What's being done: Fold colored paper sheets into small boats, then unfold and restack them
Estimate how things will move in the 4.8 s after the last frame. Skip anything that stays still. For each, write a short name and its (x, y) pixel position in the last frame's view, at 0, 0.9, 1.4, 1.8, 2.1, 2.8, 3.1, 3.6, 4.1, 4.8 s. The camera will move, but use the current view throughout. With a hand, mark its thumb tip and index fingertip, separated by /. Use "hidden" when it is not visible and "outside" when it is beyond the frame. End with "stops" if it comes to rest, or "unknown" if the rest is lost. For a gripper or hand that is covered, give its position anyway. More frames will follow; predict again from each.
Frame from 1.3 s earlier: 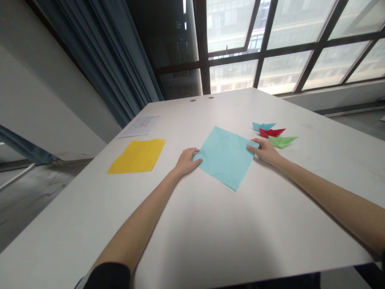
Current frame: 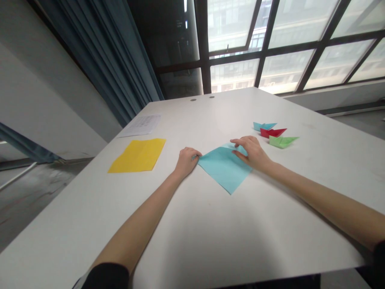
left hand: (197, 157)/(202, 158) (220, 174)/(218, 164) (220, 173)/(216, 158) (215, 175)/(215, 161) unknown
right hand: (236, 151)/(231, 142) (232, 168)/(227, 168) (231, 178)/(223, 177) (233, 179)/(223, 180) stops

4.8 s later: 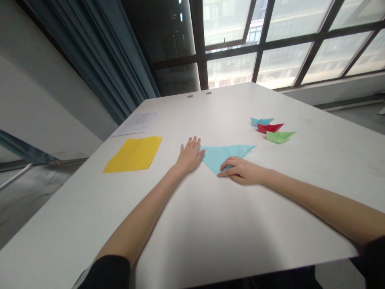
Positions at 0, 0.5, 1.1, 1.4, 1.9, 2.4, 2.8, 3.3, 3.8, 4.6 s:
light blue paper sheet: (221, 156) (220, 156) (220, 156) (220, 156) (220, 156) (218, 157) (219, 159) (219, 159) (220, 162) (227, 170)
left hand: (203, 150)/(200, 140) (211, 160)/(207, 146) unknown
right hand: (230, 174)/(218, 178) (229, 175)/(218, 179) (228, 176)/(218, 177) (229, 175)/(217, 178) (228, 175)/(218, 177) (222, 172)/(218, 172) (226, 163)/(224, 149) (239, 157)/(235, 146) (235, 155)/(236, 157) (219, 153)/(220, 147)

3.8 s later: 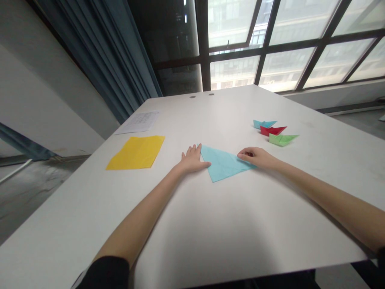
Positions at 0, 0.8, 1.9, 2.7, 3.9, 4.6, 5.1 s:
light blue paper sheet: (224, 163) (230, 171) (230, 171) (239, 182) (239, 184) stops
left hand: (210, 163)/(200, 144) (215, 166)/(210, 148) unknown
right hand: (239, 156)/(239, 159) (223, 154)/(223, 148) (220, 153)/(220, 144) (222, 141)/(222, 146) (223, 140)/(222, 142) (225, 138)/(224, 141) (226, 135)/(222, 139)

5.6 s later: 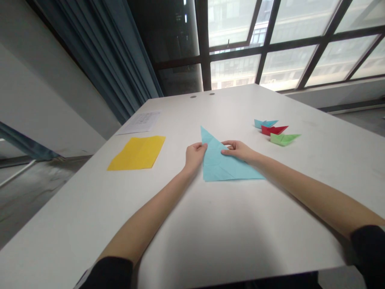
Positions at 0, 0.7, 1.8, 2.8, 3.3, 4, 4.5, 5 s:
light blue paper sheet: (223, 162) (224, 149) (225, 150) (221, 147) (219, 145) (220, 141) (219, 149) (218, 147)
left hand: (209, 145)/(210, 149) (208, 147)/(209, 144) (202, 150)/(200, 147) (205, 149)/(205, 143) (201, 146)/(195, 136) (192, 138)/(196, 136) (202, 145)/(202, 140) (203, 143)/(202, 139)
right hand: (221, 152)/(218, 147) (226, 142)/(225, 136) (230, 143)/(230, 142) (238, 137)/(244, 125) (235, 142)/(235, 135) (245, 135)/(239, 132) (235, 142)/(233, 136) (232, 142)/(231, 139)

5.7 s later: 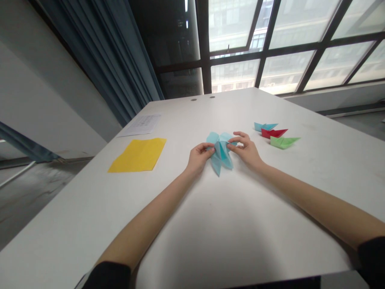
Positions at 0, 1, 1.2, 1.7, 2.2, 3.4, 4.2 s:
light blue paper sheet: (221, 151) (222, 154) (221, 154) (222, 158) (223, 161) (219, 147) (221, 153)
left hand: (216, 150)/(214, 146) (218, 150)/(218, 148) (217, 150)/(218, 149) (216, 151)/(218, 150) (217, 151)/(220, 147) (221, 156)/(217, 142) (216, 154)/(215, 144)
right hand: (227, 147)/(228, 143) (228, 151)/(226, 146) (228, 152)/(225, 148) (226, 154)/(227, 148) stops

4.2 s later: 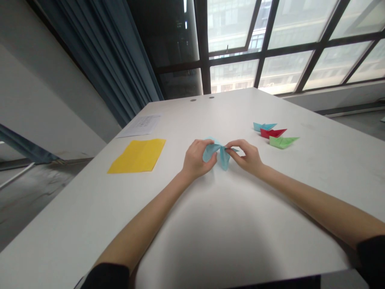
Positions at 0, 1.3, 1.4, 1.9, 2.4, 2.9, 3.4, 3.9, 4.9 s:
light blue paper sheet: (220, 153) (222, 150) (223, 150) (222, 149) (220, 158) (220, 163) (220, 162) (223, 164) (218, 148)
left hand: (215, 154)/(214, 144) (213, 150)/(213, 144) (212, 148)/(213, 144) (203, 141)/(205, 142) (205, 145)/(209, 145) (208, 147)/(211, 147) (212, 150)/(213, 150) (218, 154)/(219, 152) (217, 152)/(216, 150)
right hand: (229, 151)/(227, 150) (235, 143)/(234, 140) (235, 143)/(233, 141) (237, 140)/(234, 138) (230, 149)/(229, 147) (227, 153)/(225, 153) (228, 150)/(228, 151) (227, 152)/(226, 151) (229, 153)/(223, 150)

